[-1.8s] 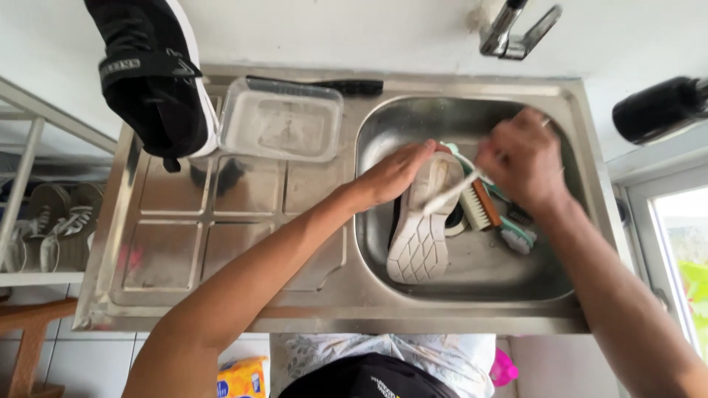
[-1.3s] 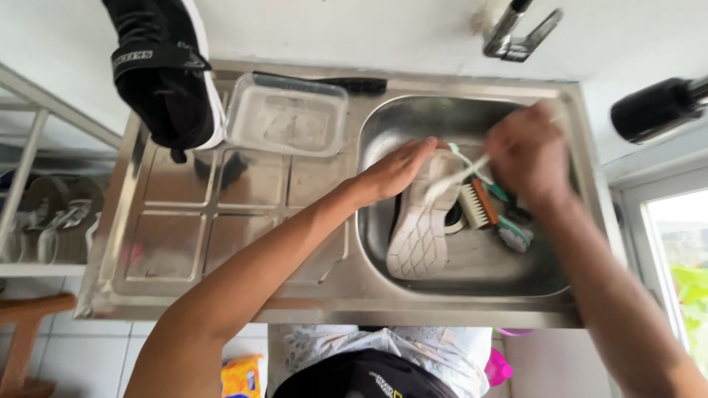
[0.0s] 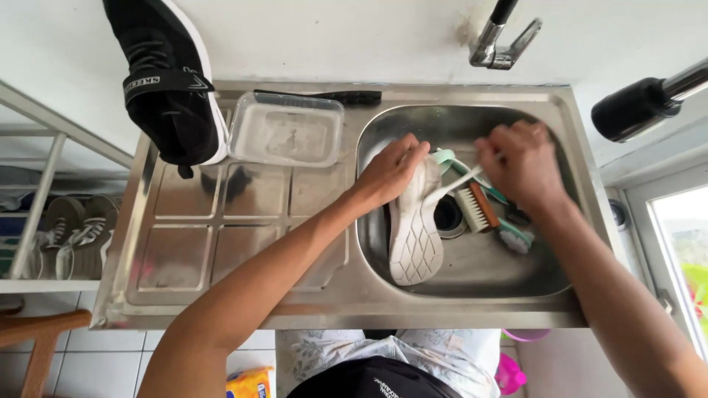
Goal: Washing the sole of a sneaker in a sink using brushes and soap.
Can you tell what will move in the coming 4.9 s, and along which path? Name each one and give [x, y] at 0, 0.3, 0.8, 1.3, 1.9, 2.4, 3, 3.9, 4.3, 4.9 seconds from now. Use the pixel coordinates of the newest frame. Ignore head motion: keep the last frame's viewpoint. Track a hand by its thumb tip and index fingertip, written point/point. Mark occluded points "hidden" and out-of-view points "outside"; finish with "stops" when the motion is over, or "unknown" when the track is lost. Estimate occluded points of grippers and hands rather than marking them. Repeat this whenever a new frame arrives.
white and green toothbrush: [476, 171] [473, 181] [441, 209] [440, 210] [459, 195] [457, 194] [470, 191] [446, 214] [468, 189] [450, 193]
left hand: [425, 144]/[422, 163] [433, 149]/[443, 156] [421, 143]/[433, 172] [419, 142]/[430, 172] [421, 145]/[429, 172] [419, 145]/[427, 171] [417, 147]/[428, 173] [421, 147]/[433, 170] [420, 146]/[437, 174] [420, 146]/[440, 174]
right hand: [479, 145]/[496, 157] [481, 168]/[491, 182] [437, 203]/[438, 202] [438, 206]/[435, 203] [453, 192]/[450, 186] [452, 193]/[452, 187] [468, 189]/[469, 182] [440, 212]/[446, 205] [466, 184]/[476, 180] [435, 193]/[454, 191]

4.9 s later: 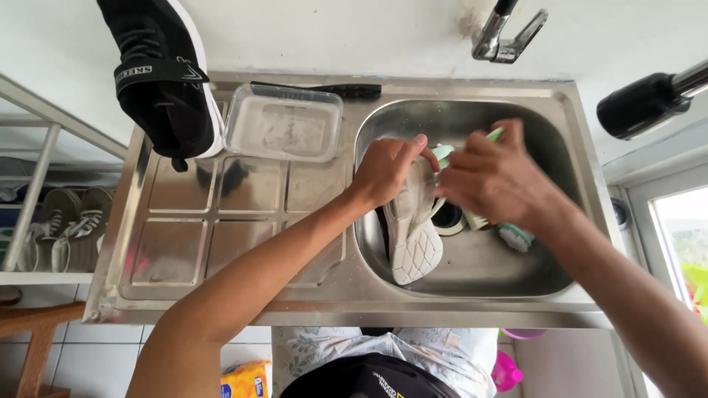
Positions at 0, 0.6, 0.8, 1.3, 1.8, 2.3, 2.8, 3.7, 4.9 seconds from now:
white and green toothbrush: [450, 189] [459, 160] [444, 174] [436, 177] [434, 183] [430, 173] [424, 179] [474, 173] [466, 167]
left hand: [420, 141]/[440, 170] [418, 139]/[443, 164] [418, 133]/[437, 165] [413, 129]/[434, 162] [413, 134]/[428, 163] [412, 129]/[430, 166] [414, 130]/[423, 168] [406, 134]/[440, 160] [396, 137]/[428, 164]
right hand: [435, 190]/[454, 187] [445, 143]/[468, 151] [429, 165]/[449, 171] [418, 173]/[433, 170] [423, 178]/[431, 185] [404, 169]/[417, 170] [397, 176]/[411, 176] [473, 155]/[482, 166] [469, 145]/[481, 160]

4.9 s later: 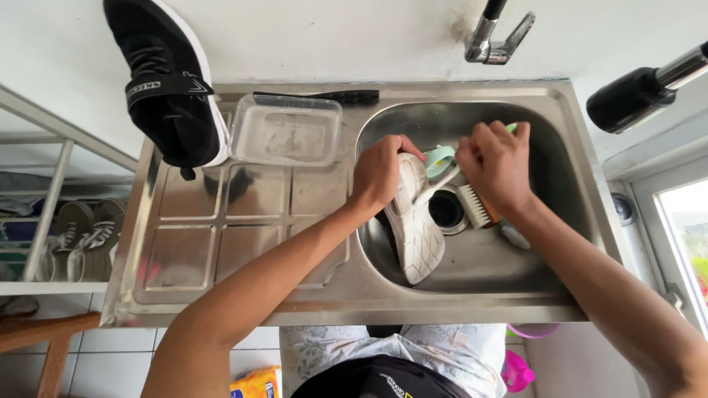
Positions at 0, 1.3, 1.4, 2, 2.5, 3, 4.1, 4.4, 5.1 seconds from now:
black sneaker with white sole: [416, 220] [417, 219] [416, 220] [411, 221] [413, 223] [413, 222] [511, 189] [516, 190] [490, 190]
white and green toothbrush: [462, 166] [453, 183] [443, 191] [473, 171] [490, 153] [517, 92] [548, 199] [561, 210] [523, 222]
chrome faucet lever: [518, 34] [518, 34] [518, 34] [518, 34] [518, 34] [512, 39] [508, 71] stops
left hand: [391, 140]/[424, 164] [395, 139]/[429, 163] [395, 140]/[428, 165] [394, 140]/[427, 164] [396, 142]/[430, 166] [416, 143]/[450, 165] [565, 124]/[562, 118] [565, 114]/[561, 114] [472, 109]/[488, 119]
right hand: [465, 144]/[477, 159] [447, 163]/[458, 176] [437, 170]/[449, 182] [473, 151]/[486, 165] [490, 136]/[499, 146] [515, 67]/[500, 37] [566, 143]/[547, 149] [569, 151]/[566, 140] [513, 167]/[517, 185]

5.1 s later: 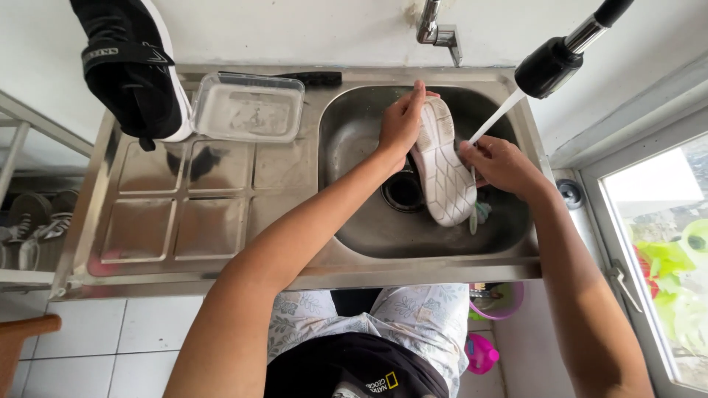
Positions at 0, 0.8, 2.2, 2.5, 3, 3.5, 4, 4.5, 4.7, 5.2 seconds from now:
black sneaker with white sole: [441, 161] [455, 176] [367, 182] [370, 182] [366, 183] [369, 181] [368, 186] [366, 179] stops
white and green toothbrush: [473, 193] [486, 176] [459, 89] [461, 61] [447, 100] [447, 138] [437, 132] [439, 139] [428, 130] [437, 127]
chrome faucet lever: [455, 50] [455, 50] [452, 44] [453, 19] stops
left hand: [420, 84]/[438, 96] [479, 122]/[485, 106] [366, 117]/[390, 123] [374, 124]/[394, 122] [364, 117]/[380, 129] [377, 125]/[388, 116] [368, 124]/[380, 122] [364, 114]/[378, 114] [359, 106]/[374, 106] [362, 103]/[382, 115]
right hand: [462, 141]/[468, 160] [496, 126]/[492, 140] [482, 68]/[471, 69] [473, 41]/[459, 39] [462, 74]/[461, 84] [431, 138]/[424, 128] [431, 133]/[428, 129] [429, 144]/[427, 138] [428, 136]/[435, 136] [438, 128]/[444, 131]

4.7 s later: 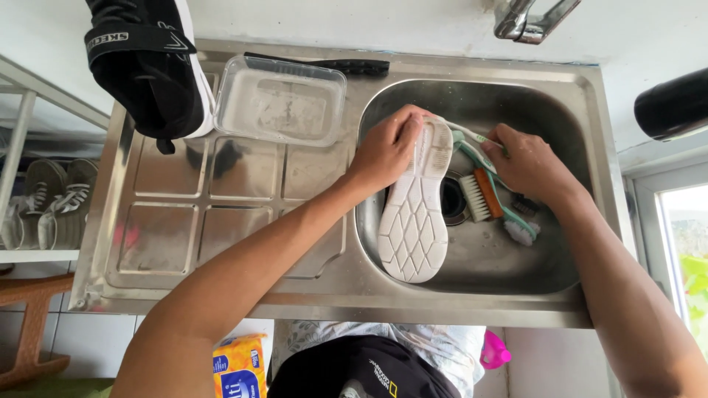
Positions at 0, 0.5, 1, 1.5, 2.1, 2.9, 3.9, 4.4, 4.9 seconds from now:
black sneaker with white sole: [416, 199] [419, 201] [418, 205] [419, 209] stops
white and green toothbrush: [486, 139] [498, 138] [496, 123] [355, 82] [493, 152] [481, 164] [478, 172] [466, 184] [466, 176]
left hand: [418, 119]/[433, 117] [423, 118]/[442, 129] [426, 127]/[441, 134] [431, 135]/[440, 144] [429, 127]/[447, 137] [430, 127]/[454, 139] [431, 132]/[456, 149] [433, 131]/[457, 150] [430, 128]/[455, 141]
right hand: [485, 148]/[492, 145] [500, 140]/[505, 142] [508, 128]/[507, 130] [376, 76]/[379, 76] [508, 115]/[522, 136] [495, 128]/[504, 147] [490, 134]/[505, 153] [477, 145]/[492, 169] [481, 139]/[495, 158]

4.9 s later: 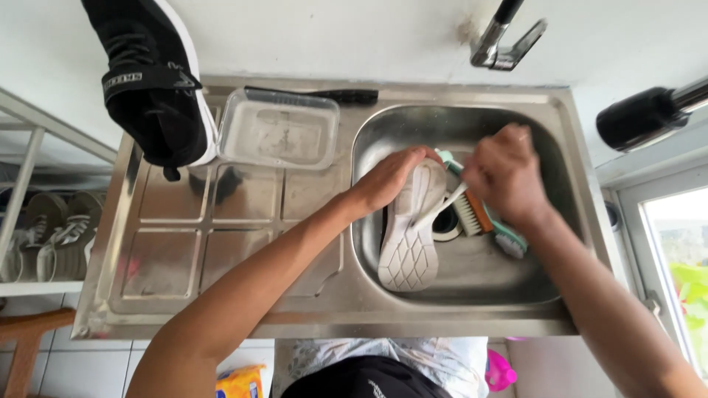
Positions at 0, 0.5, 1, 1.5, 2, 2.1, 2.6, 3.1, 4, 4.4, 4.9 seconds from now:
black sneaker with white sole: [412, 226] [408, 222] [419, 231] [422, 245] [422, 246] stops
white and green toothbrush: [458, 191] [463, 180] [495, 161] [464, 191] [459, 188] [443, 210] [445, 205] [454, 186] [457, 173] [439, 194] [450, 178]
left hand: [421, 147]/[446, 159] [408, 149]/[422, 159] [412, 253]/[433, 169] [413, 272]/[423, 202] [410, 277]/[419, 208] [408, 278]/[418, 208] [409, 277]/[417, 208] [411, 277]/[416, 209] [409, 275]/[410, 209] [407, 272]/[416, 189] [406, 274]/[418, 167]
right hand: [470, 156]/[484, 173] [463, 152]/[488, 175] [500, 131]/[518, 166] [462, 162]/[481, 173] [460, 161]/[476, 172] [437, 180]/[454, 189] [440, 177]/[452, 187] [457, 158]/[469, 169] [462, 146]/[478, 161] [443, 163]/[457, 176] [450, 152]/[467, 163]

